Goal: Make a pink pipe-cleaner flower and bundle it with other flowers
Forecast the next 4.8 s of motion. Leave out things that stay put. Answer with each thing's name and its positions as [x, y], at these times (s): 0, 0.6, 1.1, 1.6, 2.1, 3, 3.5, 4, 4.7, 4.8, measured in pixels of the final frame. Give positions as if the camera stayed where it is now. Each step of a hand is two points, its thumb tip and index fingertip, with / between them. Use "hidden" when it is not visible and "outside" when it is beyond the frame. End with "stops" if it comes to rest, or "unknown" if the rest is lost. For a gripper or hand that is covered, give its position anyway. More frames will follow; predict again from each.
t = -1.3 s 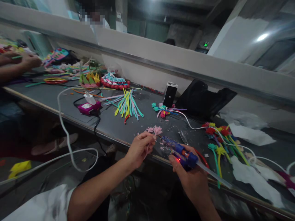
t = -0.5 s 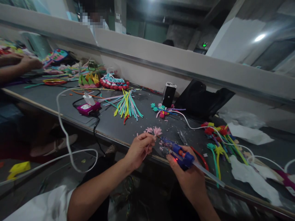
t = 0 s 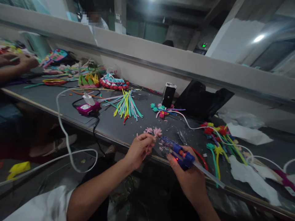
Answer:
pink pipe-cleaner flower: [157, 133] [152, 130] [145, 126] [143, 126] [148, 128] [151, 130] [146, 127] [144, 127] [146, 127] [147, 127]
blue hot glue gun: [182, 155] [192, 147] [193, 151] [192, 155] stops
left hand: [156, 139]/[154, 141] [152, 136]/[150, 138] [145, 132]/[142, 133] [143, 132]/[141, 134] [148, 134]/[146, 136] [152, 135]/[151, 137] [147, 133]/[145, 134] [144, 132]/[143, 134] [146, 132]/[145, 134] [147, 132]/[146, 134]
right hand: [171, 155]/[177, 152] [184, 149]/[203, 133] [190, 152]/[199, 142] [152, 135]/[150, 135] [155, 135]/[153, 136] [160, 143]/[158, 142] [158, 138]/[155, 140] [153, 132]/[152, 132] [154, 133]/[152, 135] [153, 134]/[151, 135]

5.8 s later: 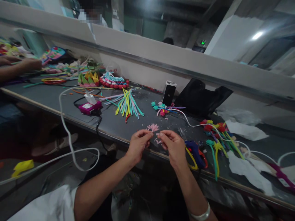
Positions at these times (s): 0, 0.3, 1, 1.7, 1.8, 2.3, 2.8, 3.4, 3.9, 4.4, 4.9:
pink pipe-cleaner flower: [154, 128] [155, 129] [157, 132] [157, 132] [157, 132] [156, 132] [154, 129] [154, 129] [139, 121] [140, 122] [143, 123]
left hand: [155, 133]/[152, 135] [155, 134]/[153, 136] [156, 137]/[154, 138] [156, 138]/[155, 139] [156, 138]/[155, 139] [156, 137]/[154, 138] [154, 134]/[152, 137] [153, 133]/[152, 136] [139, 125]/[139, 127] [139, 126]/[140, 129] [141, 127]/[141, 130]
right hand: [161, 133]/[159, 133] [162, 133]/[161, 134] [161, 134]/[161, 134] [161, 134]/[160, 135] [161, 134]/[160, 135] [164, 133]/[162, 131] [187, 130]/[184, 131] [154, 139]/[154, 133] [172, 130]/[168, 131] [163, 132]/[162, 128] [160, 132]/[158, 129]

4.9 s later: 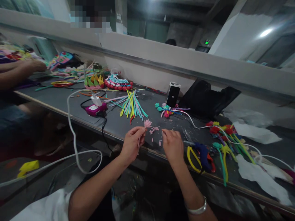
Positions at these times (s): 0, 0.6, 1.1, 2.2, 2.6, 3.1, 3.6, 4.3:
pink pipe-cleaner flower: [147, 125] [150, 127] [141, 123] [159, 130] stops
blue hot glue gun: [202, 153] [202, 153] hidden [187, 150] [182, 152] [181, 152] [180, 152] [191, 153]
left hand: [146, 129]/[146, 131] [148, 130]/[149, 134] [141, 127]/[141, 129] [159, 135]/[158, 138] [160, 136]/[158, 140] [159, 136]/[158, 140] [160, 136]/[159, 139] [158, 135]/[156, 139]
right hand: [165, 134]/[163, 131] [170, 137]/[168, 134] [185, 137]/[192, 133] [177, 151]/[185, 139] [171, 153]/[179, 142] [170, 152]/[177, 146] [169, 152]/[176, 147] [181, 152]/[190, 142]

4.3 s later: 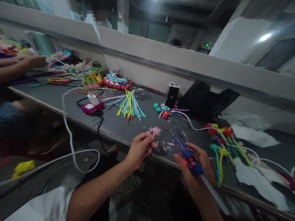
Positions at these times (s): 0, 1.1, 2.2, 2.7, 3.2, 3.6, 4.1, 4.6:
pink pipe-cleaner flower: [156, 131] [148, 128] [160, 136] stops
left hand: [154, 136]/[153, 140] [147, 132]/[146, 136] [158, 140]/[157, 145] stops
right hand: [177, 154]/[187, 144] [152, 143]/[150, 142] [166, 139]/[164, 140] [165, 139]/[164, 140] [165, 139]/[164, 141] stops

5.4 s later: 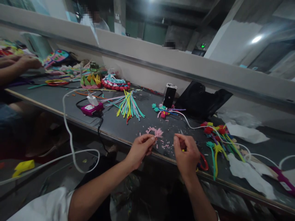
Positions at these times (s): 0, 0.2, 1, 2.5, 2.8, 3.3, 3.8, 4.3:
pink pipe-cleaner flower: [158, 133] [158, 133] [155, 132] [155, 134] [155, 134] [155, 133] [149, 129] [141, 125]
blue hot glue gun: [189, 150] [189, 150] [197, 144] [171, 151] [171, 151] [174, 154] [194, 146] [192, 149]
left hand: [157, 137]/[156, 141] [156, 136]/[157, 141] [154, 136]/[153, 140] [153, 136]/[153, 141] [153, 136]/[153, 141] [153, 136]/[153, 141] [148, 132]/[148, 135] [140, 127]/[140, 131]
right hand: [178, 138]/[176, 136] [185, 140]/[184, 137] [195, 147]/[204, 140] [165, 154]/[170, 152] [164, 153]/[169, 152] [167, 157]/[171, 152] [189, 146]/[198, 143] [190, 146]/[197, 143]

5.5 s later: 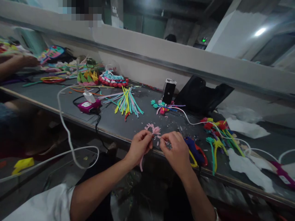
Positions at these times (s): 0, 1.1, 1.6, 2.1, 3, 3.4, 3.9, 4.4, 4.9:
pink pipe-cleaner flower: [156, 131] [161, 136] [161, 136] [159, 133] [153, 131] [149, 128] [150, 129] [152, 130] [154, 131]
blue hot glue gun: [193, 148] [193, 148] [193, 148] hidden hidden [189, 145] [206, 139] [191, 142] [173, 146]
left hand: [155, 133]/[153, 138] [159, 138]/[158, 143] [159, 140]/[158, 145] [158, 137]/[158, 141] [154, 138]/[150, 142] [149, 135]/[150, 139] [150, 135]/[150, 139] [151, 135]/[152, 140] [152, 135]/[153, 140]
right hand: [165, 139]/[163, 141] [165, 140]/[165, 143] [165, 140]/[165, 143] [175, 138]/[175, 141] [178, 139]/[178, 141] [189, 147]/[196, 144] [199, 142]/[200, 142] unknown

